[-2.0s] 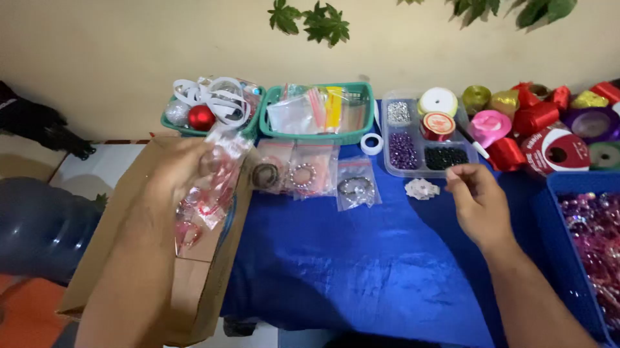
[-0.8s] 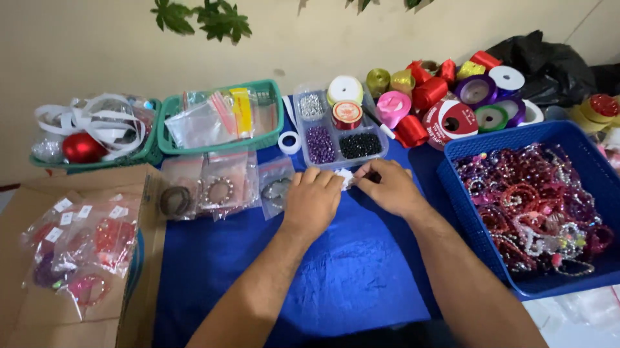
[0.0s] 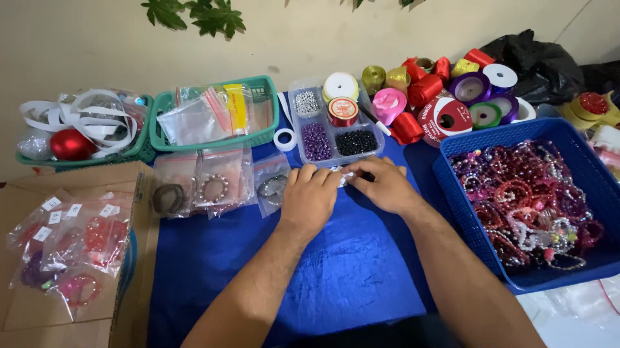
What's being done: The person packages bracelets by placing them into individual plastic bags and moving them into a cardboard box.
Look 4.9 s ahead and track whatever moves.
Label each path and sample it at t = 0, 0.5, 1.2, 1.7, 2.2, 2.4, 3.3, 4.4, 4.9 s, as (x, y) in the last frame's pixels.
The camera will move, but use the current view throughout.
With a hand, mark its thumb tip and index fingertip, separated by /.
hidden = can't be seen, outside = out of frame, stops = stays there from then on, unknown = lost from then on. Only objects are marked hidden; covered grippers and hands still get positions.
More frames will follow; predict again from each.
bagged black bead bracelet: (271, 186) (271, 186) (279, 165) (305, 186) (321, 197) (323, 197) (328, 198) (87, 231) (87, 231)
small white price label: hidden (337, 170) (338, 162) (337, 168) (327, 175) (328, 175) (331, 175) hidden (89, 202)
left hand: (335, 188)/(338, 178) (336, 195)/(339, 182) (295, 176)/(278, 169) (293, 161)/(302, 163) (317, 171)/(327, 177) (317, 172)/(327, 178) (326, 180)/(331, 179) (70, 215)/(55, 217) (295, 171)/(286, 171)
right hand: (352, 183)/(345, 173) (351, 175)/(346, 168) (353, 167)/(345, 160) (349, 170)/(346, 161) (339, 173)/(335, 169) (341, 173)/(337, 169) (341, 174)/(348, 156) (347, 170)/(351, 158) (343, 184)/(343, 179)

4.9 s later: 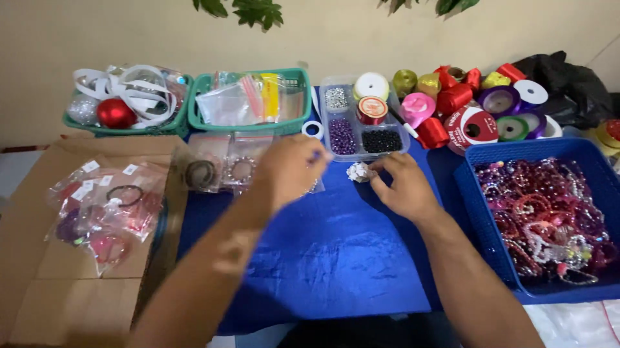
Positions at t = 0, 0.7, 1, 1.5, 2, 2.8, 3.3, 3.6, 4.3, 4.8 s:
bagged black and white bead bracelet: (302, 167) (302, 167) (302, 167) (302, 167) (302, 167) (308, 157) (333, 194) (339, 203) stops
small white price label: hidden hidden hidden hidden (364, 164) (367, 160) (348, 179) stops
left hand: (330, 158)/(321, 157) (360, 176)/(357, 160) (362, 175)/(361, 167) (361, 173)/(358, 170) (356, 164)/(357, 163) (319, 174)/(310, 165) (324, 172)/(329, 177) (333, 177)/(342, 181) (338, 185)/(348, 180) (342, 188)/(347, 182)
right hand: (372, 177)/(372, 171) (373, 174)/(375, 169) (372, 174)/(375, 168) (373, 174)/(373, 168) (368, 168)/(370, 163) (368, 164)/(371, 166) (355, 182)/(355, 178) (355, 182)/(354, 181) (354, 183)/(359, 182) (354, 188)/(368, 172)

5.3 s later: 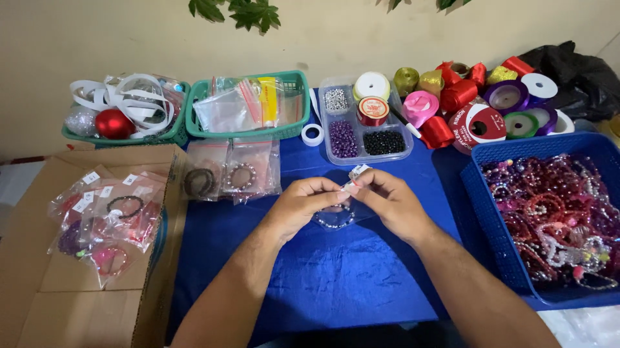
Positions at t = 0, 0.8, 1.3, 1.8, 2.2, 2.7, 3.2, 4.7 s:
bagged black and white bead bracelet: (336, 212) (329, 204) (125, 192) (118, 216) stops
bagged silver bead bracelet: (241, 175) (241, 175) (241, 175) (241, 175) (241, 175) (241, 175) (241, 175) (322, 224)
small white price label: (347, 188) (345, 178) (121, 165) (119, 177) (117, 188) stops
left hand: (340, 193)/(346, 193) (337, 183)/(340, 184) (108, 175)/(99, 172) (116, 168)/(99, 173) (280, 155)/(282, 149) (364, 189)/(365, 180) (364, 192)/(366, 179) (334, 195)/(339, 199)
right hand: (356, 189)/(353, 192) (361, 184)/(357, 177) (383, 170)/(381, 165) (380, 173)/(381, 166) (387, 166)/(388, 167) (382, 177)/(385, 174) (376, 175)/(384, 174) (357, 204)/(357, 203)

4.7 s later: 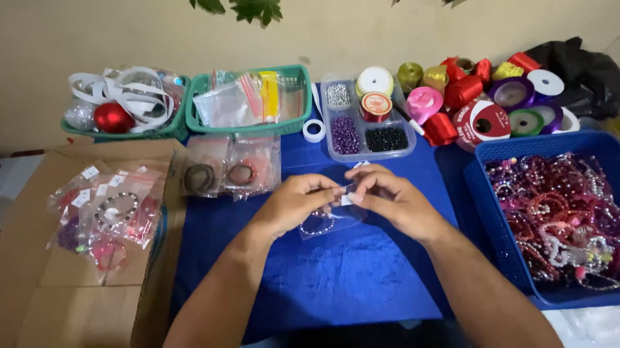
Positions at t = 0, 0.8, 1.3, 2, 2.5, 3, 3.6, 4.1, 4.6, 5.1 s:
bagged silver bead bracelet: (325, 218) (333, 221) (335, 220) (336, 217) (334, 216) (337, 213) (165, 160) (96, 230) stops
small white price label: (347, 199) (347, 197) (346, 196) (348, 194) (345, 192) (347, 188) (170, 122) (138, 160) (108, 196) (108, 196)
left hand: (337, 190)/(342, 194) (335, 187)/(341, 200) (341, 203)/(345, 207) (339, 200)/(343, 203) (339, 195)/(343, 199) (341, 193)/(346, 196) (160, 128)/(166, 141) (105, 185)/(94, 176) (306, 169)/(306, 162) (350, 192)/(356, 179)
right hand: (361, 198)/(360, 198) (355, 198)/(359, 197) (355, 198)/(359, 198) (363, 184)/(361, 168) (353, 189)/(351, 192) (357, 184)/(354, 194) (376, 170)/(367, 173) (388, 164)/(388, 163) (369, 187)/(373, 180) (373, 188)/(372, 177)

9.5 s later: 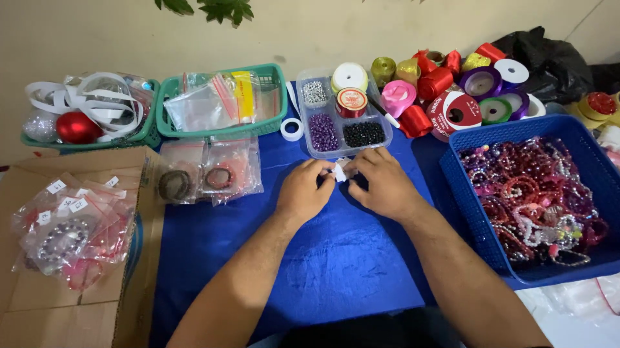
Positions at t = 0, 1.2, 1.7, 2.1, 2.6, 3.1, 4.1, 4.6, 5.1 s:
right hand: (353, 188)/(350, 172) (347, 181)/(345, 167) (344, 185)/(343, 172) (346, 183)/(348, 172) (347, 183)/(348, 172) (348, 178)/(348, 170) (344, 184)/(345, 174) (349, 175)/(349, 170) (351, 170)/(347, 167)

